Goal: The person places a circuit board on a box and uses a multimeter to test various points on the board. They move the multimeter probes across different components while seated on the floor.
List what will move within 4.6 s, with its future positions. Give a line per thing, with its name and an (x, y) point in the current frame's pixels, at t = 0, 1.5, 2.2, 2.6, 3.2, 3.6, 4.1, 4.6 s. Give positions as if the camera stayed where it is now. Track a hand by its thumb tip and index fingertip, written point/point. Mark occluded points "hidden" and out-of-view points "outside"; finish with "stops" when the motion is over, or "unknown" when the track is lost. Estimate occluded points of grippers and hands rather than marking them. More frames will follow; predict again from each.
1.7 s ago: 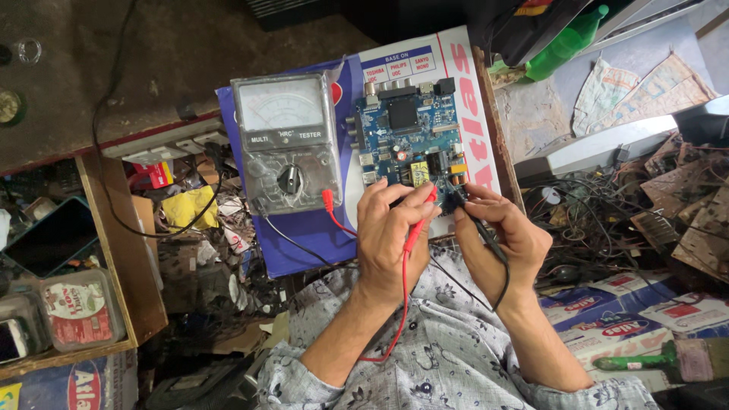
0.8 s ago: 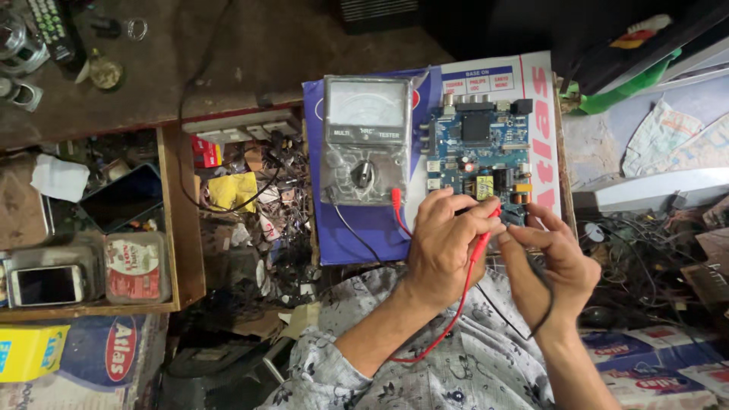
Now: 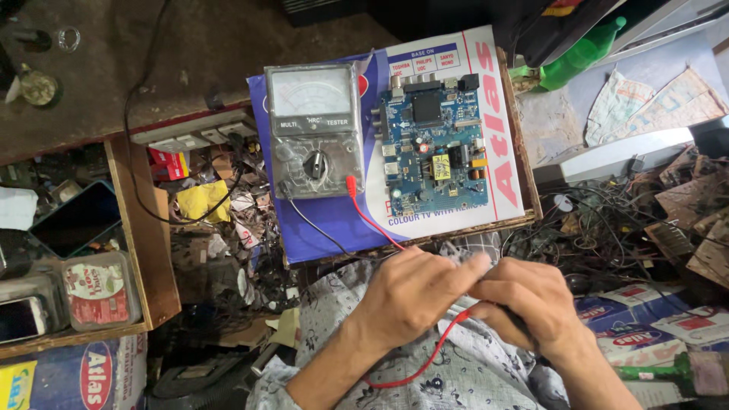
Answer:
blue circuit board: (433, 147) (433, 147) (433, 147) (433, 147) (433, 147) (433, 147) (433, 147) (442, 132)
red multimeter probe: (467, 313) (496, 227) (492, 225) (488, 220) (485, 220) (487, 218) (506, 220) (548, 175)
black multimeter probe: (515, 321) (433, 237) (433, 231) (440, 227) (438, 229) (439, 228) (407, 272) (452, 275)
left hand: (467, 291)/(472, 261) (451, 215)/(442, 211) (454, 210)/(446, 203) (458, 213)/(450, 206) (456, 215)/(450, 207) (456, 215)/(449, 206) (429, 251)/(420, 248) (475, 261)/(468, 259)
right hand: (467, 303)/(479, 287) (480, 213)/(492, 210) (473, 208)/(485, 205) (472, 206)/(481, 200) (470, 208)/(478, 203) (471, 206)/(479, 201) (471, 220)/(492, 204) (511, 174)/(539, 157)

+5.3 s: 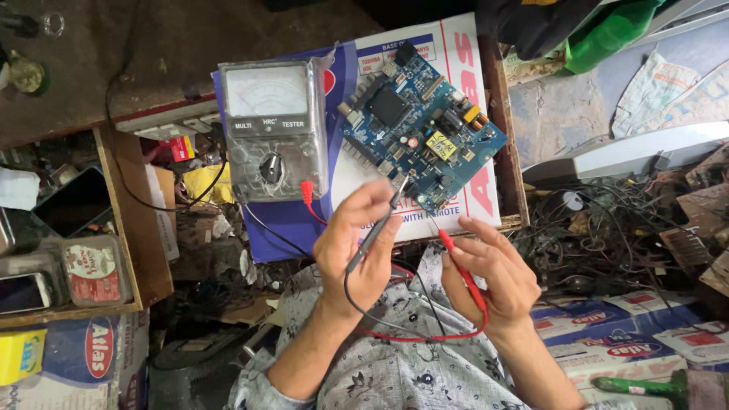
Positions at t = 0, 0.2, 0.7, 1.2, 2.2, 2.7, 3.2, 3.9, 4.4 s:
red multimeter probe: (461, 265) (462, 250) (468, 251) (475, 247) hidden hidden hidden (471, 251) (480, 254)
black multimeter probe: (372, 235) (382, 218) (390, 212) (394, 209) stops
left hand: (399, 219)/(384, 208) (411, 205)/(397, 193) (420, 201)/(406, 188) (420, 200)/(408, 188) (415, 203)/(401, 194) (419, 200)/(404, 189) stops
right hand: (450, 249)/(458, 251) (448, 232)/(457, 236) (453, 231)/(460, 234) (461, 230)/(470, 234) unknown

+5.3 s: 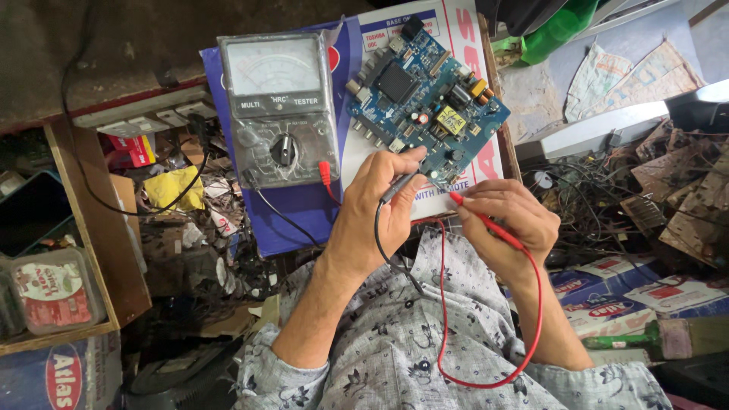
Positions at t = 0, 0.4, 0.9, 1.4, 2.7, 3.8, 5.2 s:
black multimeter probe: (398, 187) (397, 186) (397, 187) (395, 184) (395, 204) (408, 204) (397, 199)
left hand: (420, 178)/(408, 168) (420, 177)/(408, 167) (420, 179)/(408, 169) (418, 180)/(407, 164) (419, 198)/(416, 188) (429, 197)/(423, 189) (419, 197)/(417, 184)

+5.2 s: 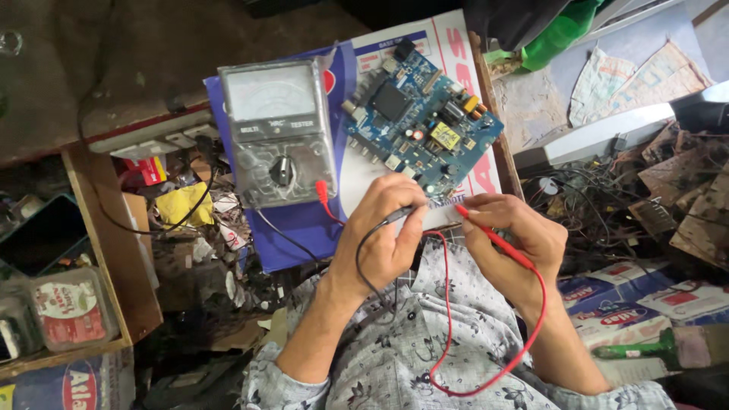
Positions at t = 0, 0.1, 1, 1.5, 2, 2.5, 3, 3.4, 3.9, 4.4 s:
red multimeter probe: (493, 236) (502, 239) (503, 227) (504, 223) (502, 222) (499, 219) (499, 217) (499, 219) (503, 219) (497, 218)
black multimeter probe: (399, 214) (391, 216) (404, 183) (413, 172) (417, 170) (421, 165) stops
left hand: (420, 211)/(417, 199) (422, 206)/(417, 195) (427, 187)/(411, 162) (432, 182)/(421, 155) (435, 179)/(427, 161) (439, 177)/(431, 163) stops
right hand: (469, 222)/(474, 215) (474, 222)/(481, 218) (474, 215)/(484, 208) (477, 209)/(485, 203) (474, 209)/(481, 203) (470, 206)/(479, 201) (471, 202)/(477, 199) (469, 204)/(477, 199) (472, 203)/(481, 200) (468, 203)/(474, 197)

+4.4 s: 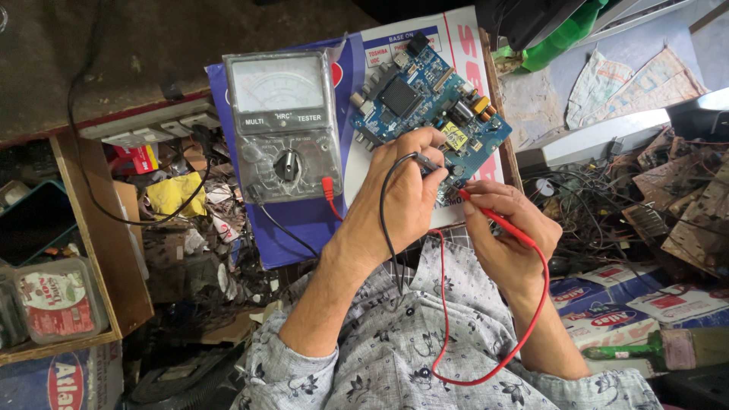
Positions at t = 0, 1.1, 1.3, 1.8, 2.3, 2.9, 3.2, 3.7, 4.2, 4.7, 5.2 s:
red multimeter probe: (498, 219) (493, 219) (499, 219) (498, 219) (497, 218) (495, 215) (514, 225) (500, 228) (501, 229) (493, 218) (495, 213)
black multimeter probe: (427, 163) (425, 163) (424, 163) (423, 162) (425, 161) (424, 159) (421, 179) (405, 225) (409, 228) stops
left hand: (443, 175)/(436, 162) (441, 176)/(435, 162) (441, 176)/(435, 162) (441, 175)/(433, 161) (441, 175)/(435, 163) (441, 173)/(434, 160) (435, 183)/(428, 166) (424, 208)/(415, 206) (425, 209)/(420, 205) stops
right hand: (469, 202)/(476, 197) (466, 202)/(473, 198) (470, 202)/(480, 200) (469, 202)/(479, 201) (468, 201)/(476, 198) (466, 199)/(473, 197) (483, 207)/(493, 208) (472, 209)/(483, 210) (472, 209)/(483, 210) (464, 200)/(472, 195) (463, 198)/(472, 194)

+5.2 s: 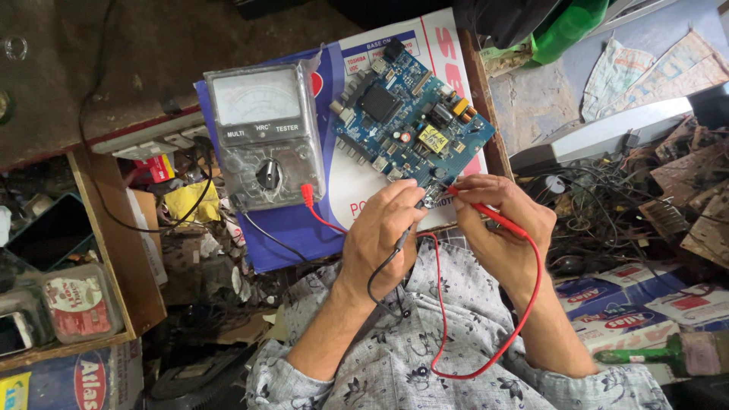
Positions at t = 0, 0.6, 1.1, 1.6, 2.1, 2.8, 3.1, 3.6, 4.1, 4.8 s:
blue circuit board: (415, 122) (415, 122) (415, 123) (404, 145) stops
red multimeter probe: (490, 213) (486, 211) (528, 140) (545, 227) (493, 216) (486, 211) (485, 221) (481, 220) stops
black multimeter probe: (407, 231) (406, 229) (373, 209) (383, 210) (383, 208) (386, 209) (386, 211) (385, 218) stops
left hand: (417, 210)/(414, 206) (416, 210)/(414, 204) (399, 199)/(381, 190) (406, 198)/(386, 189) (406, 196)/(389, 184) (407, 196)/(391, 183) (407, 199)/(390, 186) (408, 204)/(391, 194) stops
right hand: (458, 199)/(466, 195) (458, 197)/(463, 193) (517, 128)/(510, 114) (530, 216)/(532, 189) (479, 210)/(490, 200) (464, 207)/(478, 200) (466, 218)/(481, 211) (464, 217)/(482, 212) (464, 217)/(483, 212) (457, 216)/(477, 213)

